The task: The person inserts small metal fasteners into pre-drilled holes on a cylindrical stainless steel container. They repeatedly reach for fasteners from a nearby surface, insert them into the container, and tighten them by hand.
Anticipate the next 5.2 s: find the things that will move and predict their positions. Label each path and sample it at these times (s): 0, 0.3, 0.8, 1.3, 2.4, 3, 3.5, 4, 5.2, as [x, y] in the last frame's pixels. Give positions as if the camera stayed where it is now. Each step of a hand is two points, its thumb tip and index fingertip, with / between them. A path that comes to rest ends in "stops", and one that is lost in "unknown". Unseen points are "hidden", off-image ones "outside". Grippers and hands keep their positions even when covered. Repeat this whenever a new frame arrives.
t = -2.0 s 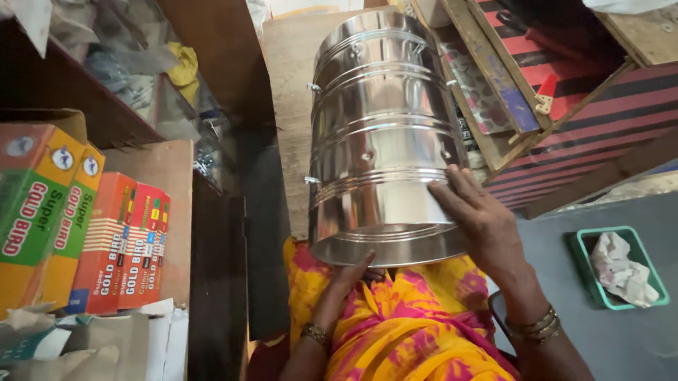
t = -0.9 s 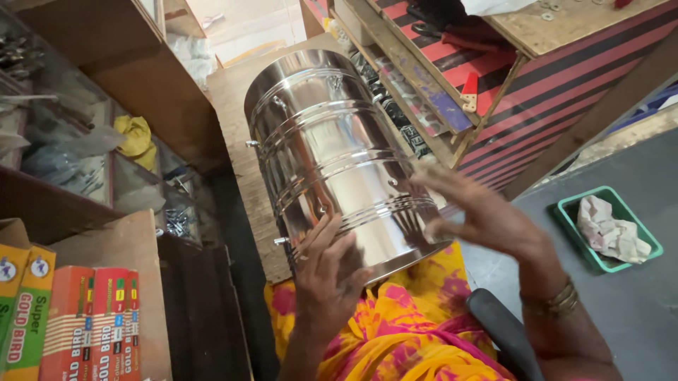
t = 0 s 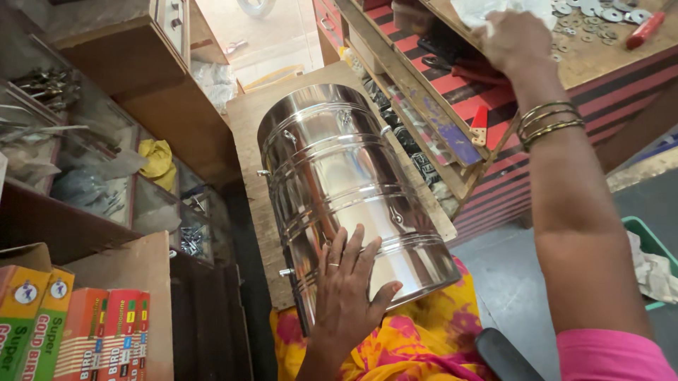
clear plastic bag of fasteners: [493, 13] [553, 20] [528, 18] [528, 6] [536, 19] stops
left hand: [398, 284]/[374, 241] [396, 284]/[373, 240] [394, 282]/[371, 237] [395, 283]/[370, 239] [391, 281]/[367, 237] [388, 280]/[367, 239] [382, 278]/[361, 236] [348, 253]/[342, 242] [338, 252]/[333, 247]
right hand: [475, 31]/[491, 25] outside outside outside unknown

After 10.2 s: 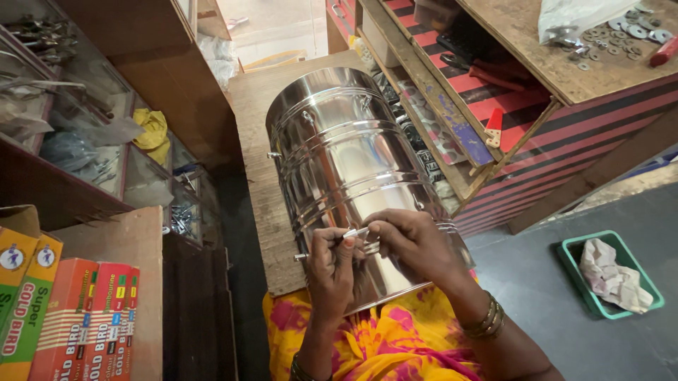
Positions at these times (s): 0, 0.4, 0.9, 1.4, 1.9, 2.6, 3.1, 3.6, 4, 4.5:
small chrome lug fastener: [351, 234] [347, 235] [312, 232] [331, 224] [345, 224] [342, 220] [343, 221] stops
small screw with washer: [364, 231] [365, 229] [385, 198] [380, 201] [383, 203] hidden hidden hidden hidden hidden
left hand: [350, 239]/[348, 237] [345, 241]/[343, 239] [309, 238]/[306, 233] [334, 224]/[327, 214] [348, 226]/[339, 213] [351, 222]/[338, 217] [351, 225]/[342, 219] stops
right hand: [375, 228]/[366, 223] [373, 234]/[365, 226] [395, 202]/[389, 192] [389, 202]/[384, 191] [392, 205]/[386, 194] [370, 287]/[367, 285] [387, 230]/[375, 222] [392, 234]/[374, 225] [388, 236]/[373, 227] [388, 239]/[371, 230]

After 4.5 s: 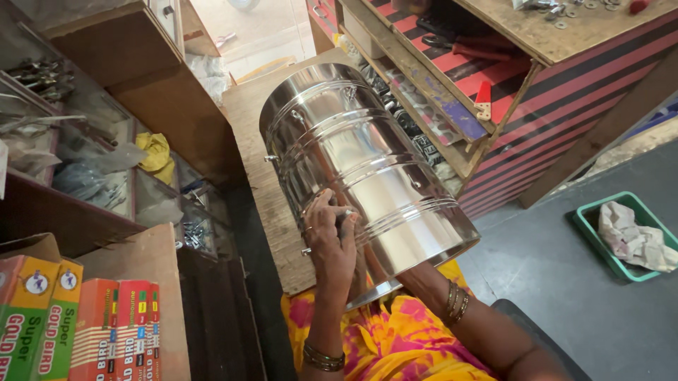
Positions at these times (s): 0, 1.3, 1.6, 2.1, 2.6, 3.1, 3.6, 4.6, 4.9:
right hand: [393, 226]/[376, 220] [396, 223]/[381, 219] [393, 224]/[378, 219] [396, 227]/[378, 219] [391, 227]/[377, 218] [382, 231]/[372, 227] [385, 237]/[376, 222] [388, 230]/[375, 221] [387, 230]/[374, 222]

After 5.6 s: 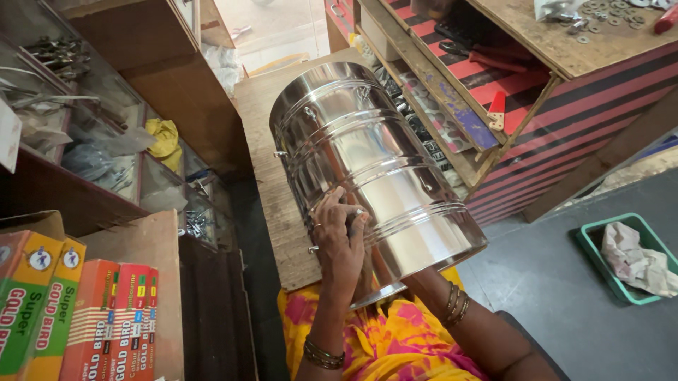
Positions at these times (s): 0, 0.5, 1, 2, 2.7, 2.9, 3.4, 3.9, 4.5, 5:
stainless steel cylindrical container: [372, 182] [373, 186] [372, 186] [371, 186] [366, 185] [358, 187] [350, 193] [348, 187] [359, 173] [367, 173]
small chrome lug fastener: [358, 211] [359, 215] [359, 214] [359, 213] [306, 251] stops
left hand: [363, 215]/[355, 211] [367, 216]/[357, 214] [366, 216]/[357, 215] [365, 217]/[350, 201] [374, 274]/[371, 241] [348, 280]/[344, 252] [316, 289]/[301, 271] [376, 298]/[347, 244] [424, 257]/[393, 204] [417, 255]/[392, 203]
right hand: [394, 233]/[380, 224] [394, 232]/[380, 224] [395, 233]/[381, 225] [392, 264]/[388, 250] [463, 247]/[464, 220] [454, 240]/[451, 215] [445, 232]/[434, 200] [444, 234]/[431, 198] [464, 242]/[448, 192] [619, 15]/[614, 10]

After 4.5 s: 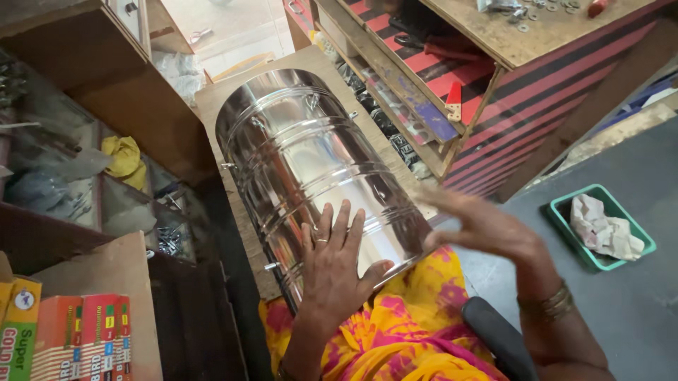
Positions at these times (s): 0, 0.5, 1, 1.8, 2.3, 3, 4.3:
small chrome lug fastener: hidden hidden hidden [322, 226] [328, 215] stops
right hand: [429, 242]/[409, 193] [556, 3]/outside [542, 6]/[535, 3] [332, 228]/[326, 221] [341, 211]/[338, 217] [351, 206]/[344, 205] [352, 207]/[344, 202]

